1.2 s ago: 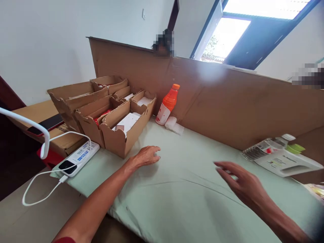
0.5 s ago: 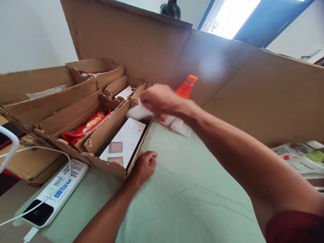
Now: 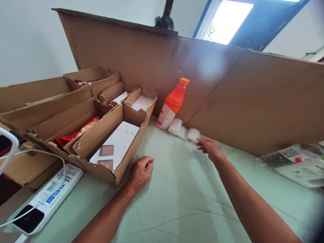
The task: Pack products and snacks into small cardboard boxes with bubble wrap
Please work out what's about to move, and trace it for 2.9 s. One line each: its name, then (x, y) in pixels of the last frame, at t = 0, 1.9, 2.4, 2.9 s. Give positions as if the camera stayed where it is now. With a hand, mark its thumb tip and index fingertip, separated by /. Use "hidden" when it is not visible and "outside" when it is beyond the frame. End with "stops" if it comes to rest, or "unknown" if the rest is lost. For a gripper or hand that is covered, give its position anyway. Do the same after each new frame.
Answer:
bubble wrap strip: (193, 135) hidden (213, 141) (213, 141)
right hand: (195, 132)/(198, 137) (113, 106)/(111, 108) unknown

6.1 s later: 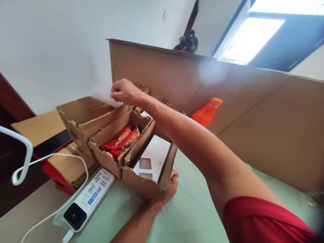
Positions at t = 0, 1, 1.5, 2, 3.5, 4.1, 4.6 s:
cardboard box with white product carton: (150, 162) (150, 162) (150, 162) (150, 162) (150, 162) (150, 162) (211, 209)
long bubble wrap sheet: hidden hidden hidden (166, 82) (231, 163) (233, 166) (233, 166)
right hand: (112, 96)/(113, 99) (136, 91)/(133, 89) (118, 95)/(122, 96) (181, 88)/(177, 86) (226, 178)/(223, 170) (231, 231)/(223, 212) outside/(250, 236)

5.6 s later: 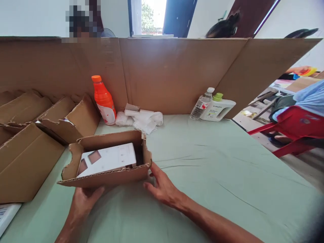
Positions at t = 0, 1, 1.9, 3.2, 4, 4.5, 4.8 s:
cardboard box with white product carton: (107, 162) (117, 158) (113, 164) stops
long bubble wrap sheet: (147, 121) (202, 120) (177, 171) (172, 193) (172, 225) (164, 218) (168, 226)
left hand: (103, 179)/(90, 163) (108, 179)/(97, 167) (152, 237)/(161, 218) (173, 231)/(174, 212) (168, 236)/(154, 205) (160, 233)/(152, 209) (154, 227)/(152, 217)
right hand: (142, 184)/(138, 160) (207, 119)/(209, 109) (202, 207)/(188, 199) (192, 234)/(184, 223) (186, 240)/(179, 224) (176, 241)/(171, 223) (182, 234)/(173, 217)

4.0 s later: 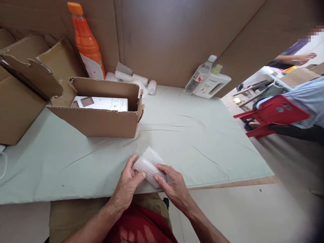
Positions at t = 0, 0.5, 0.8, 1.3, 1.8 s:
long bubble wrap sheet: (150, 168) (142, 165) (139, 169) (135, 90) (129, 104)
left hand: (145, 169)/(137, 154) (139, 166)/(135, 154) (135, 161)/(134, 157) (107, 146)/(108, 139) (109, 149)/(113, 144)
right hand: (159, 173)/(156, 165) (151, 172)/(149, 164) (156, 167)/(152, 157) (143, 82)/(143, 83) (134, 102)/(133, 105)

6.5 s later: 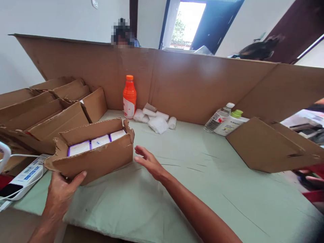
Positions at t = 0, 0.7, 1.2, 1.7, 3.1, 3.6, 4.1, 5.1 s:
bubble wrap strip: (172, 123) (172, 123) (193, 131) (226, 160) (148, 199) (153, 196) (155, 196) (132, 199)
right hand: (136, 157)/(134, 145) (177, 138)/(173, 137) (206, 136)/(198, 136) (233, 179)/(228, 173) (201, 179)/(199, 174) (184, 188)/(187, 181) (183, 196)/(191, 178) (150, 201)/(146, 194)

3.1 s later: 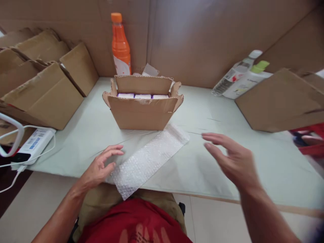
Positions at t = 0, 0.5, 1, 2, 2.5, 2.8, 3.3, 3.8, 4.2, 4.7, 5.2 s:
cardboard box with purple tissue packs: (143, 105) (143, 105) (143, 105) (143, 105) (143, 105) (143, 105) (143, 105) (143, 105) (143, 105) (143, 104) (255, 151)
bubble wrap strip: (149, 159) (154, 156) (155, 156) (134, 159) (136, 161) (136, 161) (148, 53) (149, 90) (152, 81) stops
left hand: (117, 162)/(123, 156) (120, 159)/(126, 147) (132, 163)/(135, 158) (121, 157)/(125, 154) (116, 156)/(117, 155) (119, 160)/(121, 150) (118, 81)/(125, 84) (130, 92)/(124, 93) (137, 87)/(128, 101) (124, 115)/(117, 109) (175, 141)/(173, 125)
right hand: (204, 140)/(203, 135) (185, 149)/(188, 143) (183, 155)/(193, 140) (151, 161)/(147, 155) (153, 156)/(155, 156) (158, 165)/(155, 150) (184, 75)/(173, 72) (169, 98)/(168, 104) (173, 85)/(166, 92) (166, 118)/(166, 94) (277, 175)/(288, 172)

